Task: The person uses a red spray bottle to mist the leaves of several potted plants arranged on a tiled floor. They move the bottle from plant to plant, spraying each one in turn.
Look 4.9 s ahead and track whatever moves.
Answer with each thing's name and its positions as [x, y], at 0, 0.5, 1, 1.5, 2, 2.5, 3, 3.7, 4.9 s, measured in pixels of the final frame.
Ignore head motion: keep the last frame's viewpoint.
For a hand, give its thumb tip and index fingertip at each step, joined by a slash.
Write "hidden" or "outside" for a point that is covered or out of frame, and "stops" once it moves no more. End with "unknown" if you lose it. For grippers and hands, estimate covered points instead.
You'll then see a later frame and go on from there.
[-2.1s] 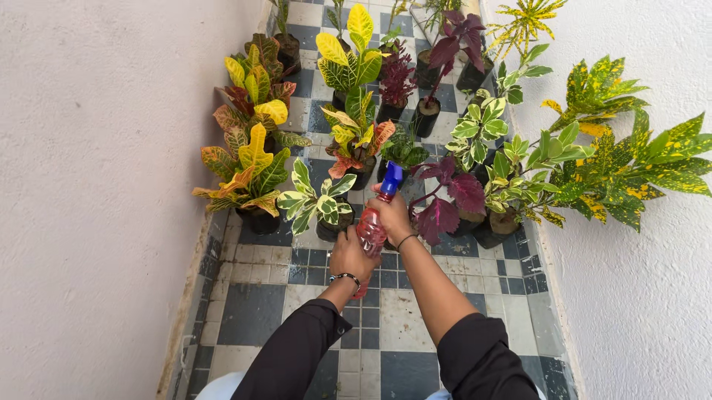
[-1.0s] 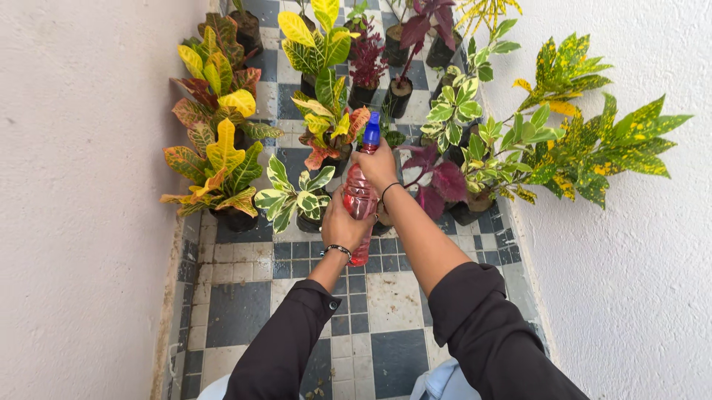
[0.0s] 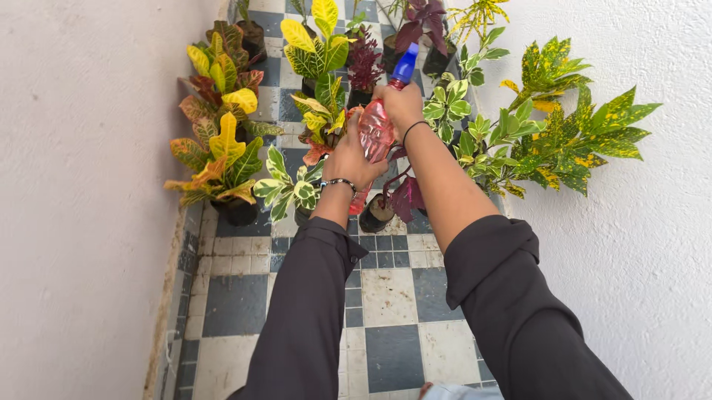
red spray bottle with blue nozzle: [376, 131] [375, 132] [370, 122] [369, 127] [359, 129] [339, 134] [343, 142] [344, 148] [399, 141]
left hand: [383, 167]/[352, 108] [386, 161]/[349, 102] [387, 153]/[343, 103] [383, 159]/[346, 108] [373, 163]/[333, 115] [354, 168]/[314, 120] [355, 179]/[320, 121] [357, 181]/[318, 131] [388, 179]/[385, 122]
right hand: [377, 96]/[385, 93] [365, 85]/[384, 79] [361, 87]/[367, 76] [361, 94]/[366, 83] [347, 100]/[353, 84] [331, 101]/[336, 89] [342, 108]/[356, 88] [336, 114]/[343, 96] [408, 106]/[410, 103]

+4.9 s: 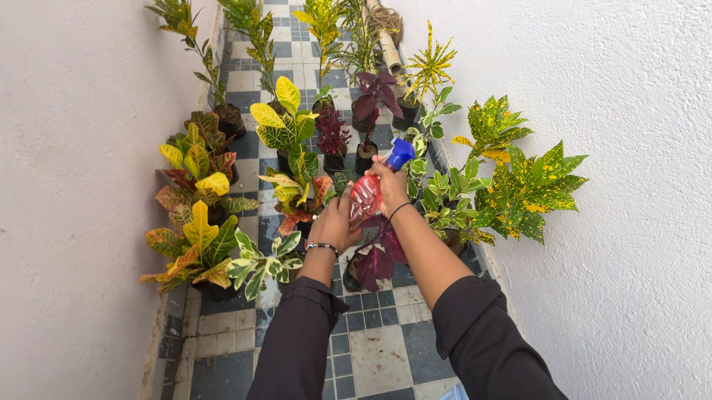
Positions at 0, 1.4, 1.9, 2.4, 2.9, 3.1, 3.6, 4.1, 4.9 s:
red spray bottle with blue nozzle: [366, 197] [349, 189] [354, 185] [377, 164] [387, 165] [389, 165] [371, 168] [361, 180] [403, 156]
left hand: [358, 234]/[348, 181] [349, 233]/[322, 182] [357, 224]/[330, 176] [370, 227]/[329, 186] [365, 226]/[347, 188] [364, 224]/[348, 183] [321, 208]/[325, 173] [313, 222]/[317, 182] [360, 205]/[337, 163]
right hand: [371, 163]/[374, 159] [348, 157]/[365, 143] [353, 152]/[368, 140] [383, 119]/[405, 116] [402, 129]/[412, 128] [406, 128]/[411, 127] [399, 138]/[403, 141] [390, 147]/[396, 149] [445, 103]/[443, 119]

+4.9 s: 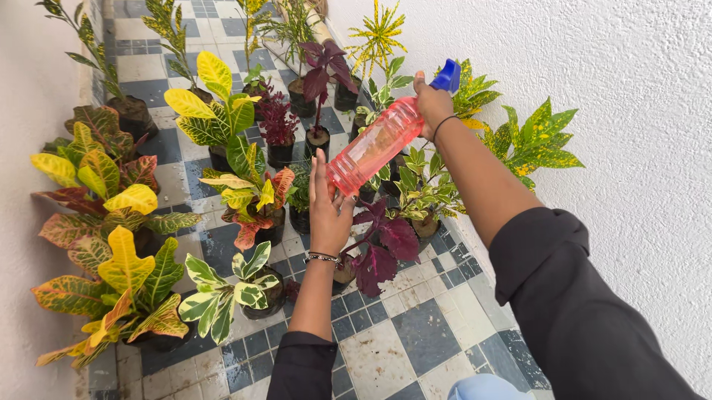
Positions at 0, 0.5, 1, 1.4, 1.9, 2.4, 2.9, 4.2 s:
red spray bottle with blue nozzle: [385, 136] [383, 131] [369, 130] [366, 156] [349, 158] [329, 154] [328, 156] [235, 161]
left hand: [350, 197]/[318, 152] [349, 192]/[326, 149] [345, 190]/[301, 161] [330, 204]/[301, 175] [313, 208]/[284, 181] [301, 219]/[268, 191] [298, 217]/[271, 192] [219, 235]/[173, 213]
right hand: [418, 72]/[415, 91] [406, 72]/[415, 89] [397, 70]/[397, 76] [396, 106]/[396, 112] [372, 102]/[377, 110] [346, 94]/[345, 100] [344, 99]/[349, 99] [243, 99]/[251, 100]

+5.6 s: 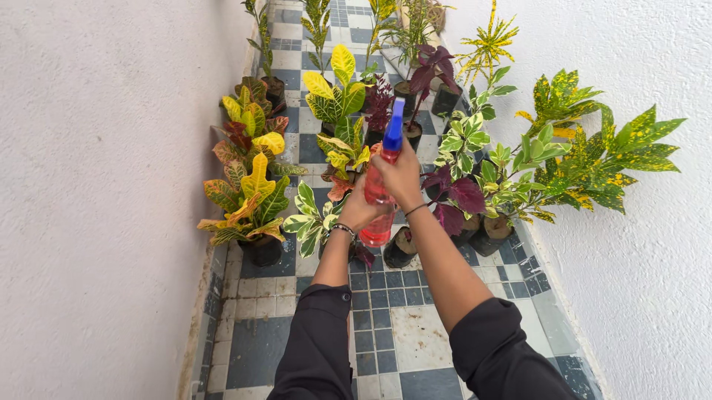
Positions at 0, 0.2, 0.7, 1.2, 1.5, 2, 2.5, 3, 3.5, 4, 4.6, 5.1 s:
red spray bottle with blue nozzle: [380, 187] [380, 213] [378, 232] [378, 247] [383, 250] [384, 248] [405, 208] [520, 214] [464, 261] [465, 258] [463, 258] [468, 247]
left hand: [393, 209]/[380, 175] [391, 230]/[377, 196] [393, 251]/[381, 220] [388, 255]/[369, 231] [394, 255]/[374, 234] [396, 256]/[384, 226] [426, 216]/[406, 180] [541, 241]/[495, 174] [476, 276]/[453, 241] [466, 274]/[438, 239] [463, 277]/[440, 236] [467, 269]/[447, 232]
right hand: [372, 156]/[387, 136] [368, 181]/[383, 151] [373, 199]/[375, 184] [366, 211]/[379, 198] [378, 210]/[393, 200] [382, 211]/[396, 200] [405, 158]/[421, 146] [511, 175]/[509, 159] [456, 229]/[463, 219] [453, 229]/[463, 212] [455, 228]/[470, 209] [456, 212]/[475, 194]

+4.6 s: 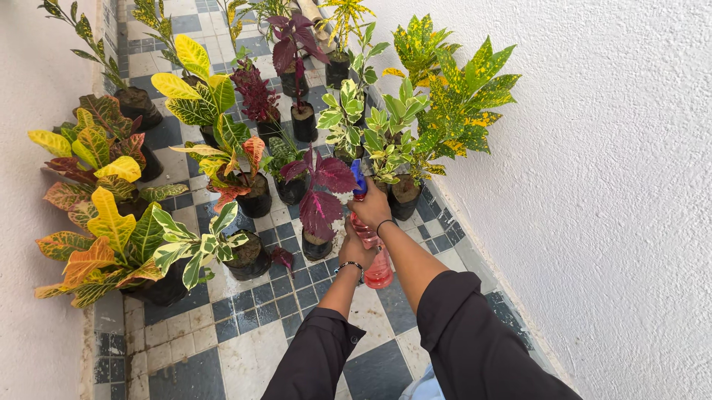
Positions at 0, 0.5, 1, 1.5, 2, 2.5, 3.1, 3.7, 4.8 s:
red spray bottle with blue nozzle: [368, 230] [372, 217] [355, 208] [357, 185] [356, 179] [359, 181] [368, 226] [378, 247] [393, 236]
left hand: [376, 248]/[344, 214] [378, 239]/[353, 208] [376, 229]/[359, 214] [356, 225]/[336, 207] [359, 226]/[339, 207] [363, 223]/[342, 204] [386, 247]/[354, 227] [396, 274]/[360, 246] [385, 274]/[380, 224]
right hand: [349, 203]/[360, 180] [348, 187]/[363, 163] [332, 165]/[354, 155] [334, 144]/[362, 132] [341, 133]/[359, 133] [346, 137]/[357, 139] [346, 189]/[356, 171] [362, 217]/[372, 205] [407, 201]/[405, 201]

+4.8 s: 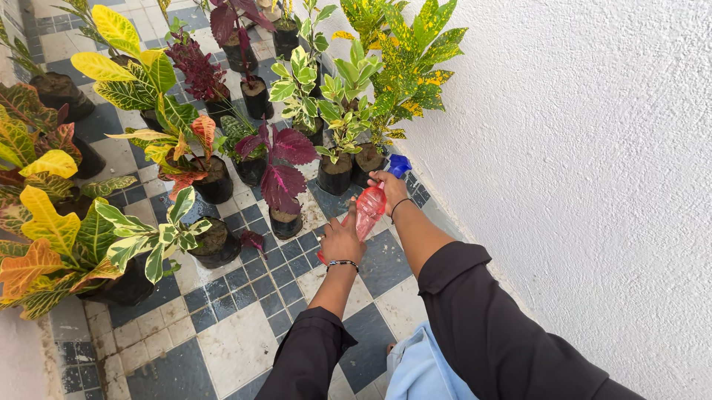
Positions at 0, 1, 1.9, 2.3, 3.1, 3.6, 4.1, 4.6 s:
red spray bottle with blue nozzle: [366, 211] [358, 210] [357, 212] [279, 253] [249, 278] [235, 288] [228, 304] [178, 344]
left hand: [361, 249]/[352, 200] [339, 242]/[344, 192] [339, 248]/[344, 197] [258, 298]/[255, 249] [232, 327]/[220, 285] [228, 337]/[205, 304] [231, 343]/[208, 313] [195, 356]/[194, 345]
right hand: [376, 174]/[374, 175] [372, 179]/[373, 172] [375, 180]/[374, 176] [296, 220]/[299, 219] [258, 244]/[265, 236] [239, 252]/[241, 238] [227, 267]/[229, 253] [161, 309]/[154, 291]

